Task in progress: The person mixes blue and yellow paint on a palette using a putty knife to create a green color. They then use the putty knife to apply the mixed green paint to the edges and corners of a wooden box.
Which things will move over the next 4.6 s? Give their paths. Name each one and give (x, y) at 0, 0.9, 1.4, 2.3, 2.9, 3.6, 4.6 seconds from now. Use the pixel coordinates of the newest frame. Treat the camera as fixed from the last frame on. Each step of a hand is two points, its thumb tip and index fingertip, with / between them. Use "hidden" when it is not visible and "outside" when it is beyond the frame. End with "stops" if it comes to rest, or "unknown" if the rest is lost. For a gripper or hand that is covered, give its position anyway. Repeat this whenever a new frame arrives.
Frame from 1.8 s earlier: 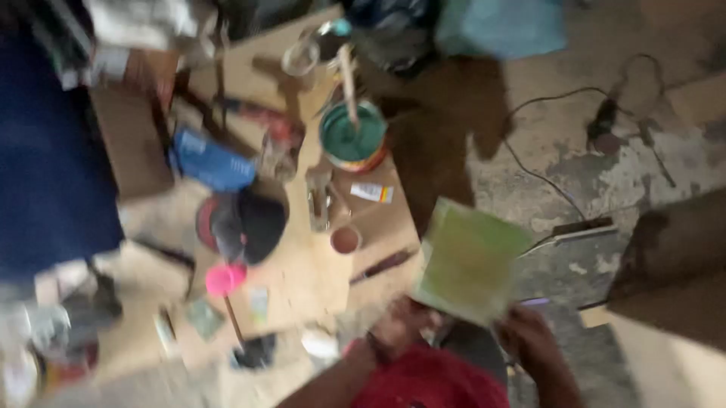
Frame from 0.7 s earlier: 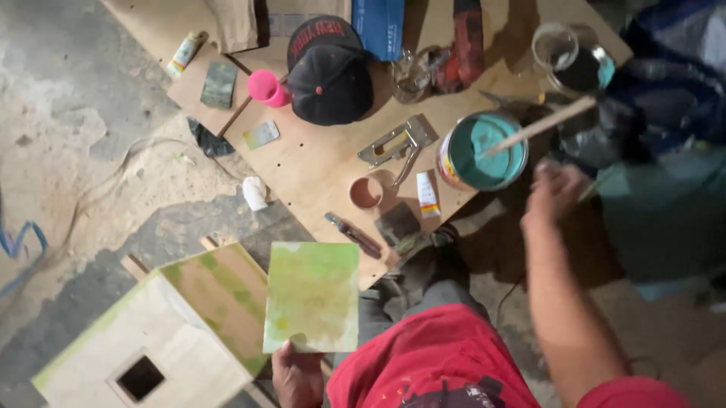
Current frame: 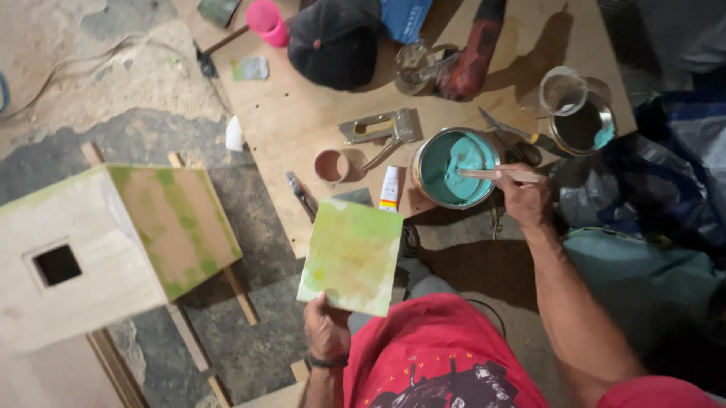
green-stained square palette board: (352, 256) (383, 231) (412, 218) (413, 223) (363, 239) (302, 281) (289, 224)
wooden stir stick: (501, 176) (496, 202) (530, 212) (512, 239) (523, 226) (486, 194) (493, 180)
white tube with yellow band: (390, 188) (390, 188) (390, 188) (390, 188) (390, 188) (390, 188) (393, 205)
left hand: (323, 295)/(330, 274) (355, 269)/(355, 259) (371, 245)/(374, 238) (352, 248)/(366, 237) (312, 266)/(318, 247) (279, 321)/(285, 300) (268, 255)/(268, 253)
right hand: (500, 175)/(498, 171) (517, 196)/(512, 194) (564, 197)/(560, 191) (546, 243)/(550, 228) (558, 245)/(560, 239) (498, 210)/(515, 195) (397, 214)/(405, 208)

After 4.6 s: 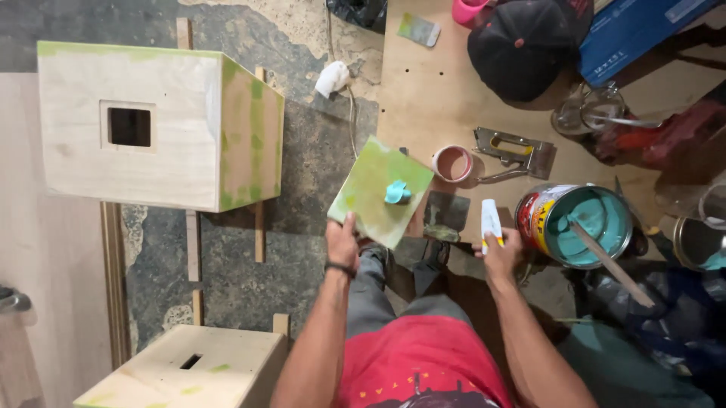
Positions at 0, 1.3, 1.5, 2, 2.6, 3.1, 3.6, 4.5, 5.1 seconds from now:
green-stained square palette board: (381, 193) (396, 191) (396, 191) (393, 190) stops
white tube with yellow band: (491, 224) (408, 232) (413, 186) (414, 169) (408, 173) (416, 168) (405, 151) (412, 155) (422, 159)
small white tube cap: hidden (397, 232) (377, 235) (398, 236) (397, 234) (392, 232) (397, 230) (394, 231) (391, 222)
left hand: (349, 214)/(345, 209) (387, 221)/(395, 229) (369, 224)/(378, 240) (394, 227)/(398, 240) (391, 223)/(399, 231) (386, 222)/(389, 223) (388, 220)/(395, 228) (386, 221)/(392, 236) (383, 212)/(391, 221)
right hand: (487, 233)/(495, 230) (424, 244)/(422, 233) (424, 185)/(426, 183) (426, 167)/(427, 167) (416, 175)/(417, 175) (426, 165)/(425, 164) (413, 147)/(414, 149) (413, 154)/(420, 154) (417, 164)/(426, 154)

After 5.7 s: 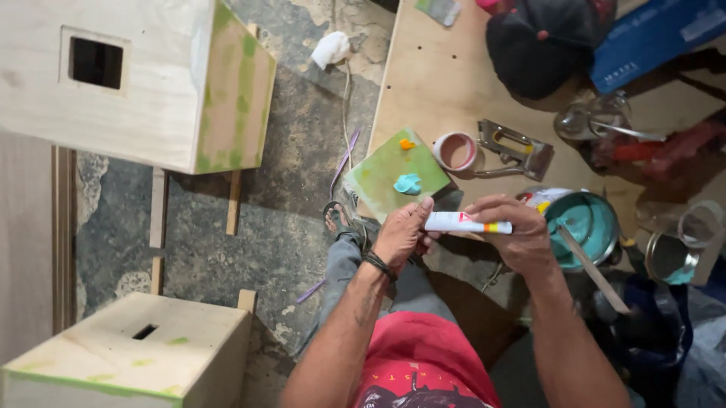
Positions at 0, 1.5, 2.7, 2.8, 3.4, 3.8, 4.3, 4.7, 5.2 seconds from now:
green-stained square palette board: (398, 176) (398, 182) outside outside outside outside outside outside outside
wide metal putty knife: hidden (449, 218) (296, 378) (281, 381) (252, 386) outside (263, 397) (271, 403) outside
white tube with yellow band: (467, 223) (503, 188) stops
left hand: (430, 198)/(431, 221) (354, 188)/(351, 189) outside outside outside outside outside outside outside
right hand: (466, 231)/(471, 222) (449, 233)/(453, 240) outside outside outside outside outside outside outside

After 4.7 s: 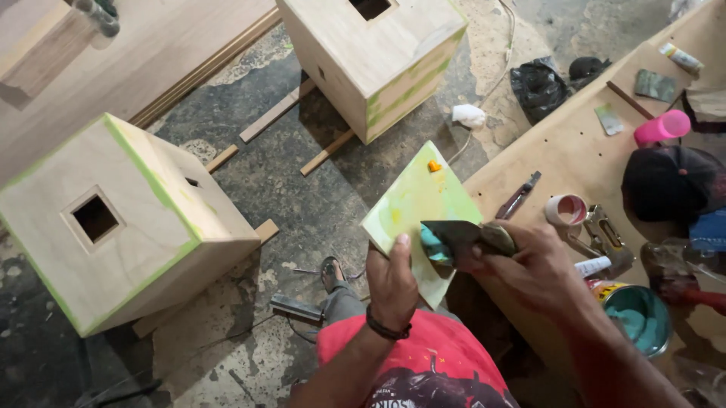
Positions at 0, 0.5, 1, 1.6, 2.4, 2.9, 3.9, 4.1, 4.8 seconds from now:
green-stained square palette board: (422, 223) (426, 227) (431, 227) (424, 227) (427, 218) (429, 224) (436, 223) (438, 229) (433, 223)
wide metal putty knife: (463, 241) (463, 248) (462, 242) (463, 229) (446, 239) (447, 250) (458, 251) (467, 231) (477, 225)
left hand: (408, 231)/(407, 218) (391, 235)/(402, 219) (398, 238)/(405, 216) (393, 233)/(404, 215) (397, 231)/(406, 205) (389, 224)/(404, 205) (397, 220)/(414, 200) (404, 230)/(421, 213) (414, 235)/(422, 214)
right hand: (475, 262)/(470, 256) (488, 273)/(477, 247) (489, 275)/(472, 246) (501, 254)/(475, 238) (473, 278)/(453, 240) (469, 310)/(457, 259) (480, 300)/(463, 261) (510, 251)/(482, 219) (490, 240)/(493, 240)

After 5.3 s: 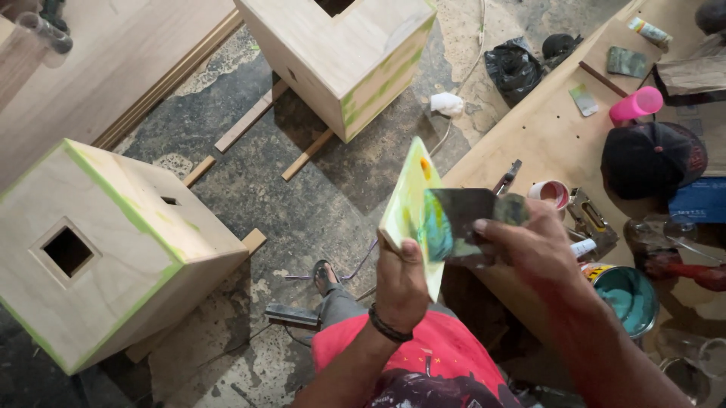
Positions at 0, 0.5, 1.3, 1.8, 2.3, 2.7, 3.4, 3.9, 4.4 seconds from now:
green-stained square palette board: (413, 218) (406, 215) (417, 211) (424, 189) (409, 221) (403, 220) (407, 218) (399, 199) (408, 211)
wide metal putty knife: (467, 224) (444, 261) (461, 229) (469, 231) (457, 206) (444, 263) (429, 236) (452, 236) (466, 227)
left hand: (407, 237)/(402, 203) (358, 217)/(383, 199) (393, 220)/(402, 189) (438, 264)/(414, 218) (370, 235)/(381, 209) (344, 224)/(370, 204) (372, 217)/(382, 194) (388, 246)/(370, 202) (401, 257)/(381, 216)
right hand: (482, 226)/(491, 227) (467, 316)/(446, 273) (478, 241)/(462, 235) (483, 231)/(483, 218) (471, 238)/(471, 214) (451, 300)/(443, 272) (457, 253)/(426, 244) (454, 247)/(466, 244) (457, 227)/(474, 223)

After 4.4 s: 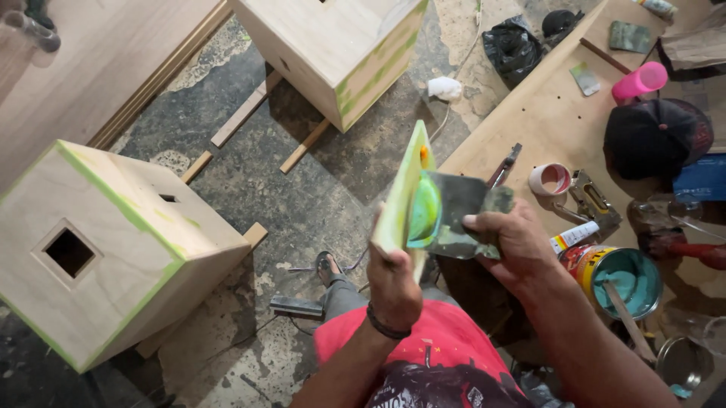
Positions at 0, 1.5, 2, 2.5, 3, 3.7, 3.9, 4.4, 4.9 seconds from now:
green-stained square palette board: (404, 199) (415, 184) (400, 214) (389, 207) (409, 203) (398, 183) (408, 172) (416, 197) (388, 205)
wide metal putty knife: (465, 215) (460, 232) (476, 210) (432, 259) (459, 196) (453, 223) (463, 228) (479, 218) (428, 256)
left hand: (397, 249)/(378, 206) (427, 261)/(405, 203) (380, 233)/(369, 195) (334, 213)/(352, 190) (379, 217)/(386, 197) (385, 234)/(372, 188) (404, 254)/(384, 208) (404, 253)/(390, 211) (338, 217)/(353, 193)
right hand: (456, 216)/(473, 211) (456, 234)/(466, 226) (474, 222)/(481, 228) (445, 300)/(426, 268) (457, 221)/(452, 206) (462, 240)/(466, 242) (467, 233)/(476, 227) (481, 217)/(492, 206) (440, 299)/(420, 265)

